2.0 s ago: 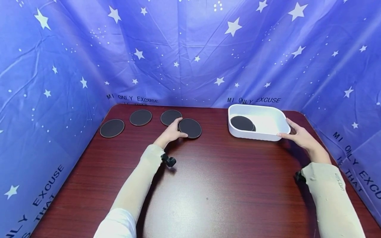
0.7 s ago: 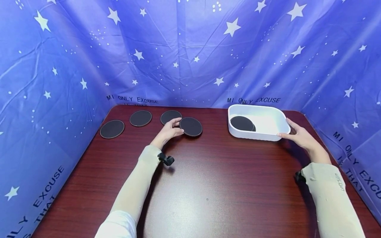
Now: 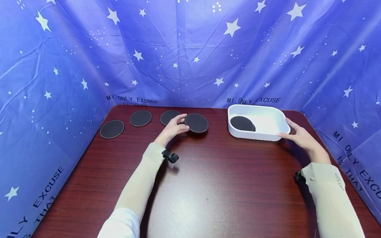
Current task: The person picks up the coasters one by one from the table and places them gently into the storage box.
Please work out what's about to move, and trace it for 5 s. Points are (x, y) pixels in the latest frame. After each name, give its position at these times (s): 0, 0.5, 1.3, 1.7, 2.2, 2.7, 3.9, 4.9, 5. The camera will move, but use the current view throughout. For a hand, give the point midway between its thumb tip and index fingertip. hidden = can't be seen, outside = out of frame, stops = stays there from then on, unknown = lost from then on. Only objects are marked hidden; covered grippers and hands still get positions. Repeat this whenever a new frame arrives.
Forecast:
round black coaster: (196, 123) (202, 120) (213, 117) (219, 117) (225, 119) (231, 119) (242, 123) stops
left hand: (190, 121) (196, 118) (207, 115) (212, 115) (219, 116) (226, 117) (216, 115) (194, 113) (191, 112)

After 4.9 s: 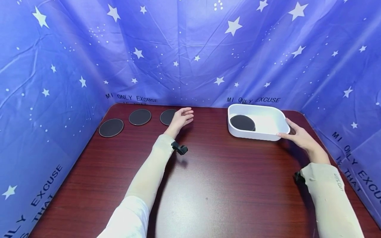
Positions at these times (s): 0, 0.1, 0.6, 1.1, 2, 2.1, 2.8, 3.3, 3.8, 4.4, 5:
round black coaster: (170, 118) (170, 118) (170, 118) (170, 118) (170, 118) (170, 118) (173, 118) (173, 119) (174, 118) (176, 117) (181, 115)
left hand: (194, 112) (191, 111) (180, 108) (171, 108) (164, 111) (165, 112) (173, 117) (169, 115) (168, 116) (170, 114) (176, 113)

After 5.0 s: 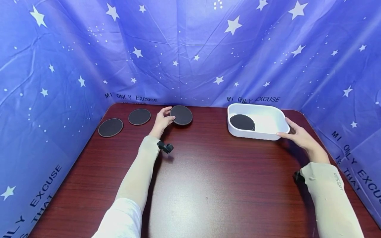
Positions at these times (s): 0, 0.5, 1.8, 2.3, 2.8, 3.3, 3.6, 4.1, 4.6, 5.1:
round black coaster: (181, 115) (187, 114) (213, 112) (223, 114) (231, 116) (242, 121) stops
left hand: (175, 112) (182, 111) (209, 108) (218, 109) (227, 112) (226, 113) (222, 110) (210, 105) (184, 102) (154, 99)

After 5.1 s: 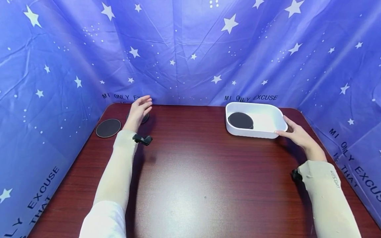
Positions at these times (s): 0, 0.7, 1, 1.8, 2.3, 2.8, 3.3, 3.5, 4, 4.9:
round black coaster: (108, 128) (108, 128) (108, 128) (108, 128) (109, 128) (110, 127) (111, 126) (112, 124) (131, 117) (165, 112)
left hand: (152, 99) (119, 108) (109, 112) (100, 123) (106, 127) (103, 125) (103, 127) (105, 124) (123, 117) (158, 111)

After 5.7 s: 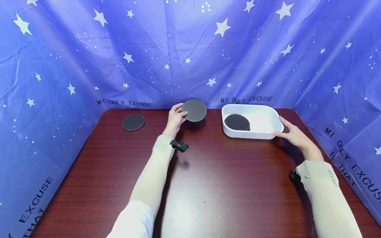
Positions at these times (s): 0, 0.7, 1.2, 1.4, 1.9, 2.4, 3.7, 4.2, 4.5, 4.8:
round black coaster: (194, 110) (213, 115) (223, 118) (227, 118) (236, 122) stops
left hand: (188, 108) (208, 111) (216, 112) (218, 115) (219, 116) (197, 110) (132, 108) (132, 119) (135, 121) (133, 117)

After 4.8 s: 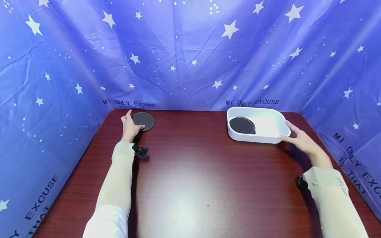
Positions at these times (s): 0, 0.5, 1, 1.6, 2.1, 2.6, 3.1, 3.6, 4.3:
round black coaster: (142, 122) (146, 120) (151, 118) (161, 115) (175, 113) (191, 113) (208, 114) (224, 118) (242, 124)
left hand: (138, 118) (140, 118) (144, 116) (154, 113) (169, 111) (185, 110) (202, 110) (218, 113) (226, 118)

